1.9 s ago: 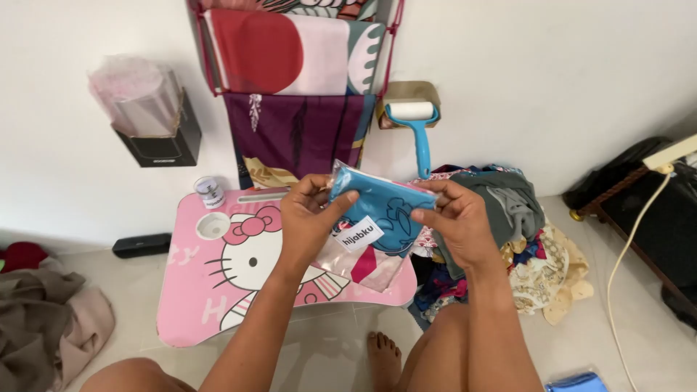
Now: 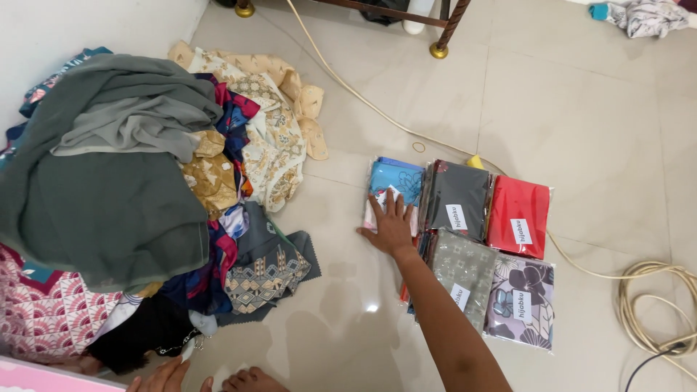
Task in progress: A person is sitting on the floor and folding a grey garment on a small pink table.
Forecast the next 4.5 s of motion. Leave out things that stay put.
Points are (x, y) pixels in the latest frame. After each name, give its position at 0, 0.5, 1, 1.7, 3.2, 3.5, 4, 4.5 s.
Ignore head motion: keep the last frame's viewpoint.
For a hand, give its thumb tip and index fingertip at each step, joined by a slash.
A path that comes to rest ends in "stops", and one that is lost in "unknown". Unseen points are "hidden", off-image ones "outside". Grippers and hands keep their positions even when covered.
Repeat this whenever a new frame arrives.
sheer grey scarf: (109, 174) (109, 174) (109, 174) (59, 220) outside outside outside outside
left hand: (234, 375)/(223, 371) (208, 376)/(189, 365) (210, 379)/(192, 371) (201, 388)/(181, 364) outside outside outside outside
right hand: (357, 229)/(372, 193) (344, 220)/(364, 191) (200, 283)/(212, 265) (165, 282)/(183, 286) outside outside outside outside

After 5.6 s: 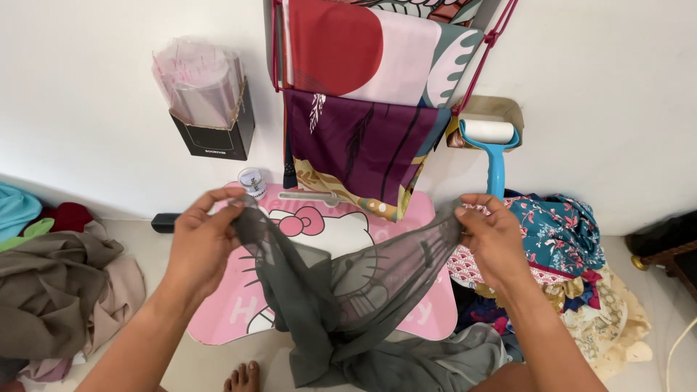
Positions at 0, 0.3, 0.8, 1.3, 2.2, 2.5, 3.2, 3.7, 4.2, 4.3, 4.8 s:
sheer grey scarf: (332, 316) (337, 323) (344, 323) (347, 328) (343, 324) (337, 322) (305, 310) (308, 305) (317, 308) stops
left hand: (244, 206)/(249, 193) (309, 238)/(323, 225) (343, 244)/(355, 232) (348, 248)/(361, 229) (352, 247)/(356, 239) (342, 234)/(345, 226) (270, 203)/(267, 202) (263, 199)/(261, 196) (257, 198)/(254, 195) (264, 204)/(262, 200) (263, 203)/(260, 200)
right hand: (461, 212)/(462, 199) (411, 238)/(413, 219) (371, 238)/(375, 226) (351, 261)/(356, 245) (365, 254)/(361, 254) (353, 270)/(348, 271) (332, 322)/(339, 329) (346, 321)/(351, 329) (363, 307)/(341, 292) (364, 305)/(352, 294) (371, 287)/(367, 282)

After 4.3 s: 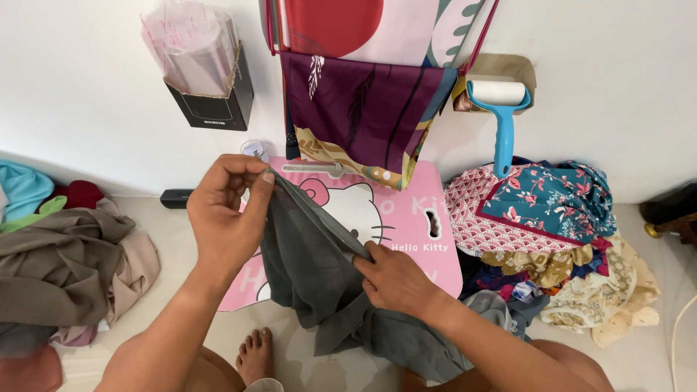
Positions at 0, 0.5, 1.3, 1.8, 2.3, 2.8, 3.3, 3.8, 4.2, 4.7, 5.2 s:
sheer grey scarf: (322, 278) (326, 278) (324, 283) (320, 273) (309, 264) (245, 243) (274, 255) (280, 258) (283, 260) (281, 258) (285, 264)
left hand: (263, 174)/(260, 169) (262, 173)/(258, 169) (272, 179)/(271, 174) (234, 170)/(230, 166) (105, 155)/(99, 155) outside/(2, 111) (78, 130)/(70, 123) (86, 128)/(77, 130) (108, 127)/(101, 128) (90, 128)/(85, 132) (104, 129)/(98, 135)
right hand: (369, 275)/(357, 264) (376, 257)/(372, 253) (362, 266)/(346, 256) (372, 268)/(368, 258) (390, 252)/(397, 255) (412, 264)/(437, 263) (399, 226)/(399, 220) (388, 226)/(379, 207) (386, 249)/(366, 228) (389, 236)/(393, 237) (388, 259)/(374, 252)

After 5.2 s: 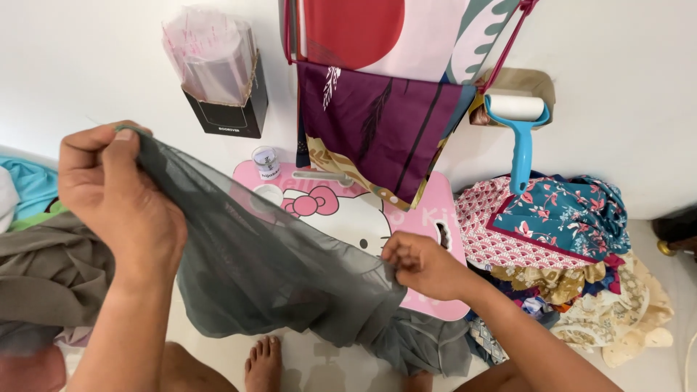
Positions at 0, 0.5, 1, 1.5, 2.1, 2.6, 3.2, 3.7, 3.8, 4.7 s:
sheer grey scarf: (296, 278) (308, 301) (331, 297) (330, 299) (300, 288) (260, 273) (272, 275) (284, 271) (284, 271) (268, 272)
left hand: (122, 138)/(116, 144) (280, 172)/(273, 174) (365, 218)/(363, 217) (353, 212)/(353, 209) (258, 155)/(249, 156) (95, 132)/(87, 129) (115, 133)/(106, 130) (146, 136)/(137, 135) (150, 136)/(140, 136) (81, 132)/(80, 128)
right hand: (399, 273)/(385, 265) (357, 289)/(362, 298) (367, 243)/(377, 230) (357, 246)/(368, 237) (328, 306)/(337, 301) (348, 321)/(364, 313) (356, 298)/(340, 280) (374, 286)/(362, 276) (375, 284)/(351, 268) (374, 285)/(387, 292)

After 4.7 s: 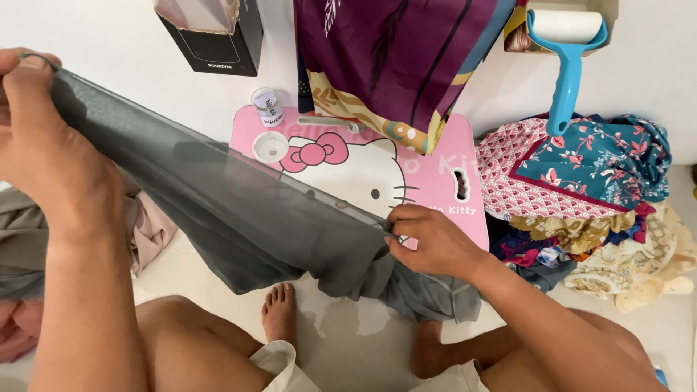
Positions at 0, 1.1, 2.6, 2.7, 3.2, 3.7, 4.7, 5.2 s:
sheer grey scarf: (272, 229) (278, 222) (372, 271) (369, 268) (323, 219) (324, 214) (318, 256) (350, 283)
left hand: (33, 69)/(31, 63) (35, 67)/(38, 98) (387, 225)/(388, 222) (375, 217)/(373, 214) (190, 131)/(173, 146) (147, 94)/(138, 100) (203, 125)/(194, 119) (362, 221)/(370, 223)
right hand: (387, 240)/(401, 247) (398, 219)/(398, 214) (393, 226)/(393, 223) (393, 232)/(394, 226) (480, 215)/(464, 208) (509, 190)/(500, 189) (492, 288)/(486, 278) (378, 259)/(383, 236)

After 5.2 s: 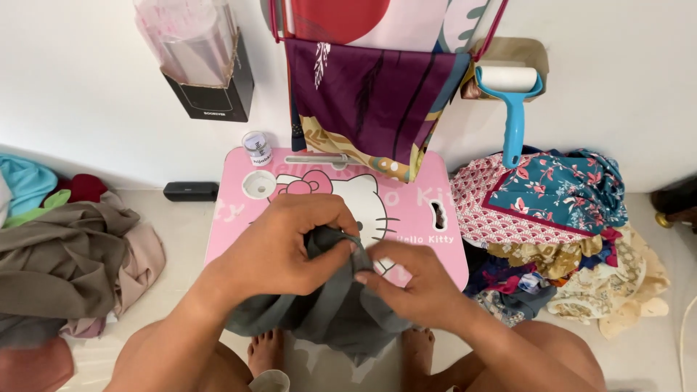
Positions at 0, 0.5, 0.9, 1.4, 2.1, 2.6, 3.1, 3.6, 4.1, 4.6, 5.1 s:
sheer grey scarf: (332, 299) (338, 284) (335, 286) (337, 290) (311, 261) (303, 261) (309, 275) (313, 279) (313, 292) (312, 283) (305, 269)
left hand: (341, 241)/(347, 242) (337, 234)/(339, 235) (332, 239)/(337, 242) (323, 243)/(325, 245) (252, 188)/(253, 191) (239, 168)/(238, 173) (292, 208)/(286, 210) (302, 215)/(297, 220) (323, 225)/(319, 229) (309, 218)/(303, 222) (230, 196)/(220, 198)
right hand: (358, 278)/(362, 257) (361, 262)/(354, 255) (354, 255)/(354, 255) (368, 251)/(363, 248) (380, 232)/(370, 232) (373, 245)/(357, 245) (353, 245)/(355, 244) (354, 248)/(348, 249) (327, 263)/(334, 261) (348, 252)/(340, 249) (366, 257)/(361, 254)

